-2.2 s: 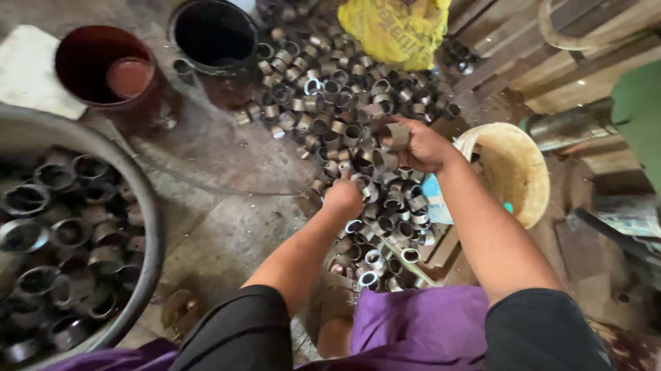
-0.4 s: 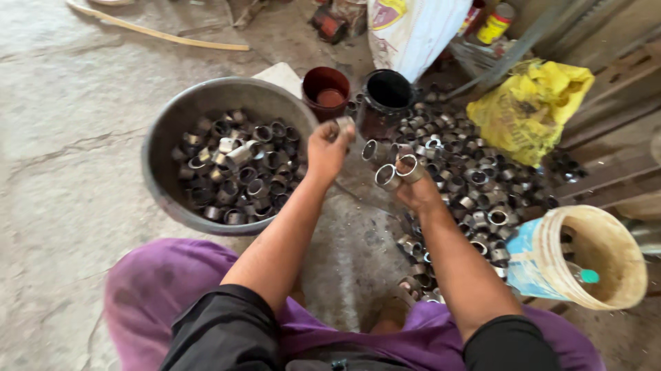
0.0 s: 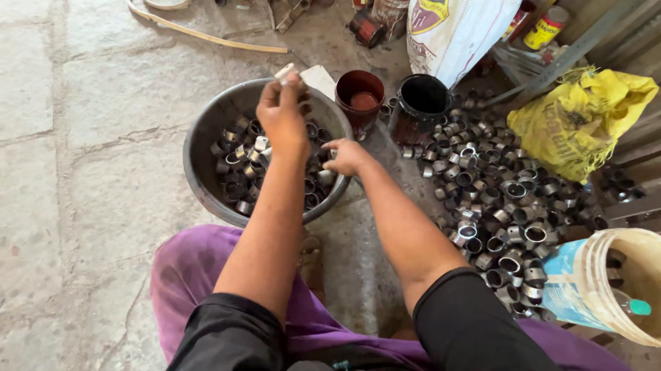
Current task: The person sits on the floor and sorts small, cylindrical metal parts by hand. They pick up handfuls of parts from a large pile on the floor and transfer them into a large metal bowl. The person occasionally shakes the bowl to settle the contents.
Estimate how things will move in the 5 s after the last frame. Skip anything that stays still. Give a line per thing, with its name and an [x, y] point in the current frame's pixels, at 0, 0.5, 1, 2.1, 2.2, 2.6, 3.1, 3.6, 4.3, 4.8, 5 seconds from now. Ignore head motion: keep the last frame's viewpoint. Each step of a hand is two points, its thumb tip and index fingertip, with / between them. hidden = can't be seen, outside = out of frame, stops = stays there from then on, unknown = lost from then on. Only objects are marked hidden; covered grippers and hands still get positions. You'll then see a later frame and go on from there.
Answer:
handful of metal rings: [290, 82] [324, 84] [375, 135] [446, 241] [450, 237] [393, 176] [274, 149] hidden hidden hidden hidden
handful of metal rings: hidden hidden [465, 211] [501, 214] [512, 209] [460, 166] hidden hidden hidden hidden hidden
handful of metal rings: hidden hidden hidden hidden hidden hidden hidden [458, 236] [454, 233] [461, 230] [473, 212]
handful of metal rings: hidden hidden hidden hidden hidden hidden hidden [395, 198] [421, 262] [410, 250] [405, 222]
left hand: [290, 78]/[295, 88] [327, 82]/[322, 86] [382, 131]/[372, 118] [445, 246]/[447, 240] [448, 243]/[444, 236] [387, 167]/[394, 165] [282, 148]/[271, 148] [399, 206]/[400, 189] [438, 280]/[419, 250] [419, 256]/[410, 250] [407, 217]/[409, 218]
right hand: [325, 166]/[320, 144] [300, 167]/[308, 162] [451, 212]/[480, 196] [511, 210]/[497, 199] [523, 209]/[508, 194] [473, 158]/[460, 152] [350, 154]/[351, 142] [458, 234]/[468, 227] [452, 240]/[449, 231] [463, 231]/[466, 224] [487, 217]/[480, 212]

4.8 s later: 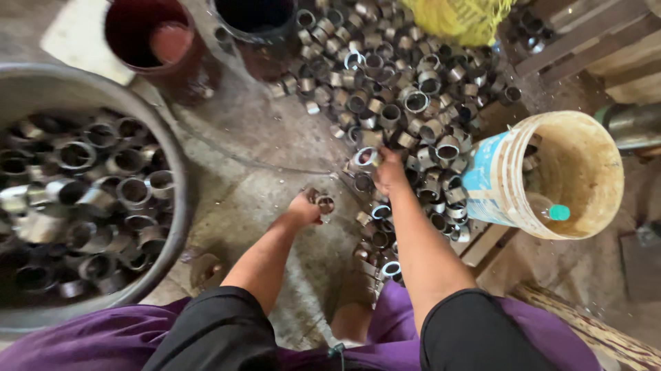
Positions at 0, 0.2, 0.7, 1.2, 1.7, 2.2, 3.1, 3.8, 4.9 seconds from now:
handful of metal rings: [367, 158] [362, 144] [251, 147] hidden hidden hidden hidden hidden hidden
handful of metal rings: [321, 202] [296, 183] [151, 176] outside hidden hidden hidden hidden hidden
handful of metal rings: hidden hidden hidden hidden [365, 184] [404, 184] [380, 186] [394, 130] hidden
handful of metal rings: hidden hidden hidden hidden [203, 185] [344, 215] [368, 233] [297, 165] outside
left hand: [331, 206]/[322, 201] [295, 177]/[301, 174] [130, 179]/[157, 151] outside [198, 185]/[205, 169] [348, 237]/[347, 222] [369, 253]/[370, 238] [282, 167]/[305, 164] outside
right hand: [369, 158]/[371, 149] [378, 146]/[370, 140] [274, 145]/[256, 130] [72, 156]/[67, 124] [361, 183]/[366, 178] [405, 195]/[405, 178] [378, 196]/[375, 181] [417, 117]/[384, 115] [65, 157]/[69, 133]

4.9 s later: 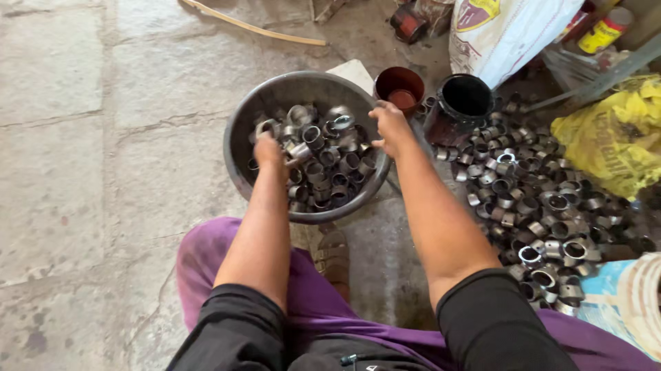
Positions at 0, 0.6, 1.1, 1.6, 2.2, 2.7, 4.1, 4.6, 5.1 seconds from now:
handful of metal rings: hidden [575, 245] [571, 268] [566, 262] [564, 257] [587, 241] hidden hidden hidden
handful of metal rings: hidden [429, 208] [509, 286] [507, 292] [537, 245] [452, 200] [350, 142] hidden hidden
handful of metal rings: hidden hidden hidden hidden hidden hidden hidden [495, 270] [474, 243]
left hand: [266, 128]/[280, 130] [427, 205]/[433, 202] [513, 294]/[509, 290] [523, 304]/[529, 291] [538, 272]/[546, 266] [448, 195]/[455, 190] [348, 144]/[353, 140] [439, 253]/[437, 247] [442, 262]/[436, 257]
right hand: [372, 113]/[370, 105] [565, 248]/[570, 245] [547, 273]/[582, 260] [529, 264]/[550, 248] [560, 255]/[579, 255] [618, 252]/[591, 228] [479, 209]/[480, 208] [490, 270]/[496, 265] [463, 257]/[469, 233]

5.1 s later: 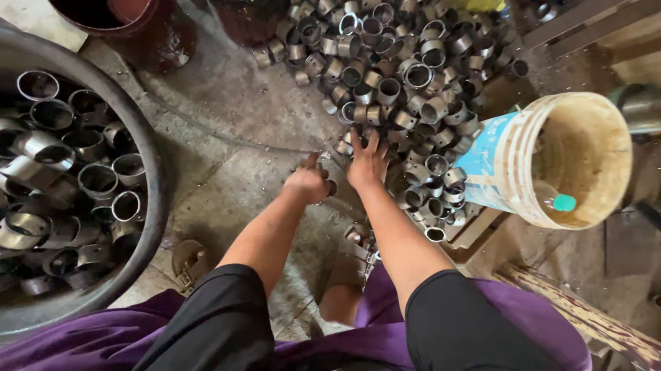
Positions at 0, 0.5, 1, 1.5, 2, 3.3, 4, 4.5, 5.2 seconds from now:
large round gray bowl: [67, 180] [67, 180] [67, 180] [67, 180] [67, 180] [27, 159] [16, 166] [45, 155] [16, 150]
handful of metal rings: [362, 142] [344, 143] [344, 150] [343, 149] [339, 141] hidden hidden hidden hidden
handful of metal rings: [324, 182] [318, 183] [300, 192] [282, 170] [253, 146] hidden hidden hidden hidden
left hand: [331, 187]/[326, 178] [321, 185]/[320, 180] [303, 195]/[302, 188] [279, 165]/[282, 172] [246, 150]/[260, 129] outside outside outside outside
right hand: [355, 164]/[353, 133] [350, 154]/[337, 139] [346, 156]/[343, 148] [348, 144]/[345, 139] [359, 124]/[349, 130] [175, 136]/[183, 131] [175, 134]/[184, 126] [187, 131]/[191, 127] [158, 118]/[179, 116]

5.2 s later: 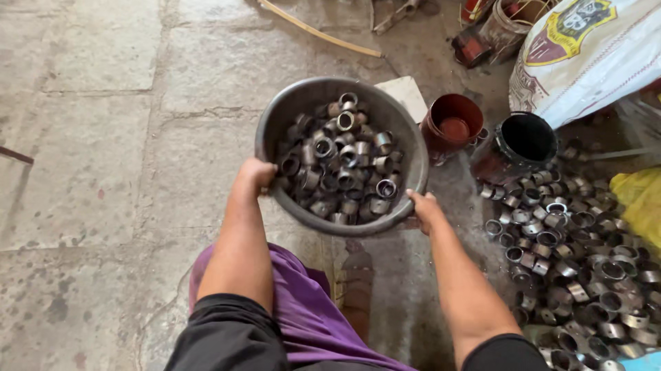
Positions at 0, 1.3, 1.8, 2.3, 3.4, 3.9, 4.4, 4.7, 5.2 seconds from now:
large round gray bowl: [341, 157] [389, 231] stops
left hand: [267, 166]/[261, 169] [315, 143]/[290, 123] [495, 265]/[511, 239] [469, 312]/[482, 300] outside outside outside outside outside
right hand: [411, 189]/[412, 196] [436, 241]/[435, 240] [496, 345]/[507, 341] outside outside outside outside outside outside

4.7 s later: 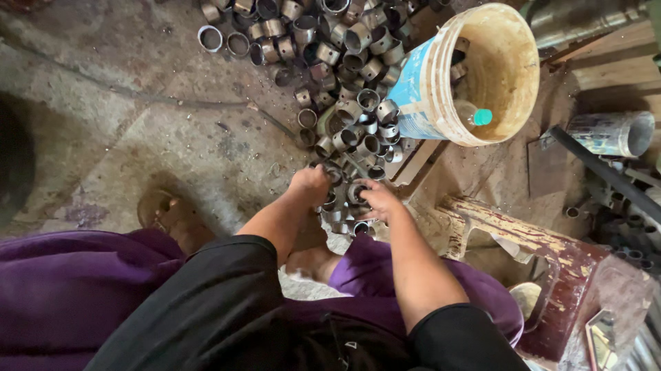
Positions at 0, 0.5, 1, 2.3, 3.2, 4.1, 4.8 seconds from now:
handful of metal rings: [358, 193] [371, 164] [358, 106] [212, 58] [157, 87] [514, 141] [422, 145]
handful of metal rings: [328, 175] [327, 182] [286, 114] outside outside hidden hidden
handful of metal rings: hidden hidden hidden hidden hidden [315, 204] [317, 158]
left hand: [325, 195]/[324, 184] [328, 190]/[327, 177] [269, 105]/[295, 111] outside outside [317, 213]/[318, 200] [320, 170]/[320, 166]
right hand: [359, 196]/[355, 183] [377, 159]/[368, 146] [389, 113]/[368, 87] [267, 52]/[227, 37] [191, 76]/[133, 61] [555, 140]/[518, 120] [449, 139]/[421, 130]

